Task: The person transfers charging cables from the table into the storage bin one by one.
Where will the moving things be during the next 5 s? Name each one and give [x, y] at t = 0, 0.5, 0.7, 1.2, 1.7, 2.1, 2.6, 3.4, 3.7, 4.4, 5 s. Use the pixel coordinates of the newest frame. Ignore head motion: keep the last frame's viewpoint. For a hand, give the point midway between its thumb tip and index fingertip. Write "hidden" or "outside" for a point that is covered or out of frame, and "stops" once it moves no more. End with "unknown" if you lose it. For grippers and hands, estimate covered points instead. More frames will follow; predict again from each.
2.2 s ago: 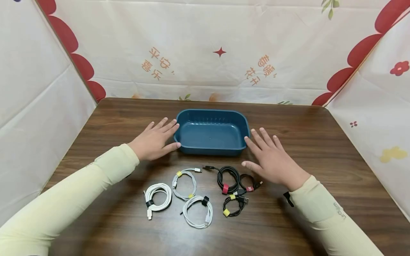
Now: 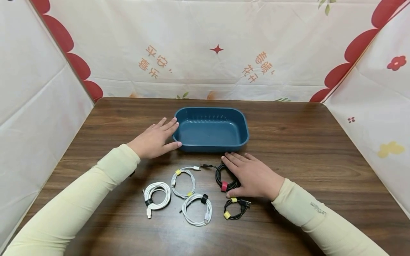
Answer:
large black coiled cable with red tie: [226, 176] [226, 178] [226, 177] [226, 174] [234, 152] [232, 138] [227, 124] [215, 116] [208, 117] [199, 119] [197, 124]
right hand: [231, 176] [231, 177] [231, 176] [230, 173] [238, 153] [237, 138] [232, 124] [219, 117] [212, 117] [203, 119] [201, 124]

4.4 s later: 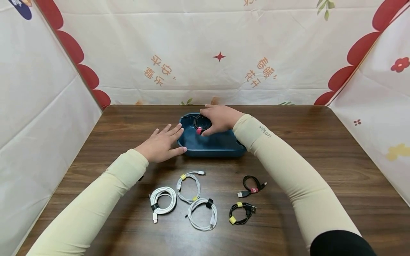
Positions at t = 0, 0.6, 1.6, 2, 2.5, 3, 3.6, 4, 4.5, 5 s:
large black coiled cable with red tie: [202, 124] [201, 129] stops
thin white coiled cable with black tie: [202, 214] [202, 214] [202, 214] [202, 214] [202, 214] [202, 214] [202, 214] [202, 217] [203, 213] [203, 206]
right hand: [207, 123] [205, 129] [203, 120] [204, 122] [208, 159] [205, 205] [205, 218] [205, 218] [207, 215] [207, 207]

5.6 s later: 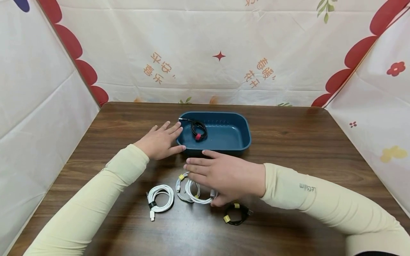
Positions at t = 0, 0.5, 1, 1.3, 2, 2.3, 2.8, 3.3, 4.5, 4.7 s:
thin white coiled cable with black tie: [201, 188] [205, 170] [207, 152] [207, 141] [203, 133] [200, 133] [197, 135] [196, 139] stops
right hand: [205, 189] [209, 171] [210, 153] [211, 142] [207, 134] [204, 133] [201, 136] [200, 139] [203, 144] [204, 157]

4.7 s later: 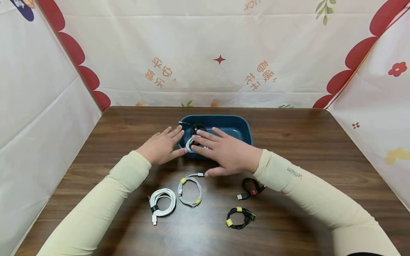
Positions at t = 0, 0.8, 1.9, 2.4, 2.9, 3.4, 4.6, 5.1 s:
white coiled cable with yellow ties: [190, 191] [190, 191] [189, 191] [193, 191] [201, 189] [209, 160] [214, 126] [212, 128]
right hand: [205, 160] [198, 194] [193, 190] [197, 190] [204, 189] [213, 160] [220, 126] unknown

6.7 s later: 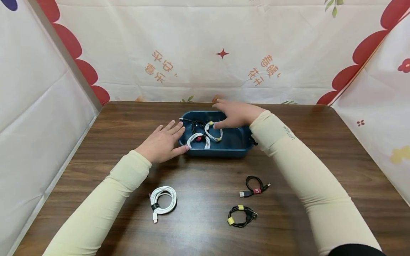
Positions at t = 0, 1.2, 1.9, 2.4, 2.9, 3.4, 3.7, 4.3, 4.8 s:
thick white coiled cable with black tie: [163, 200] [163, 200] [163, 200] [163, 200] [163, 200] [163, 200] [163, 200] [169, 196] [187, 179]

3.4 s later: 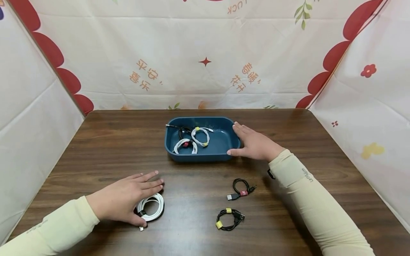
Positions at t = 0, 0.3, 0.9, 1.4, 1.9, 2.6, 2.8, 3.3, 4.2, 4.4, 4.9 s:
thick white coiled cable with black tie: [150, 206] [150, 206] [156, 202] [174, 183] [188, 159] [200, 138] [202, 139] [205, 144] [207, 146] stops
left hand: [163, 206] [163, 205] [168, 202] [184, 183] [198, 162] [209, 141] [212, 141] [213, 146] [228, 151] [234, 182] [239, 222]

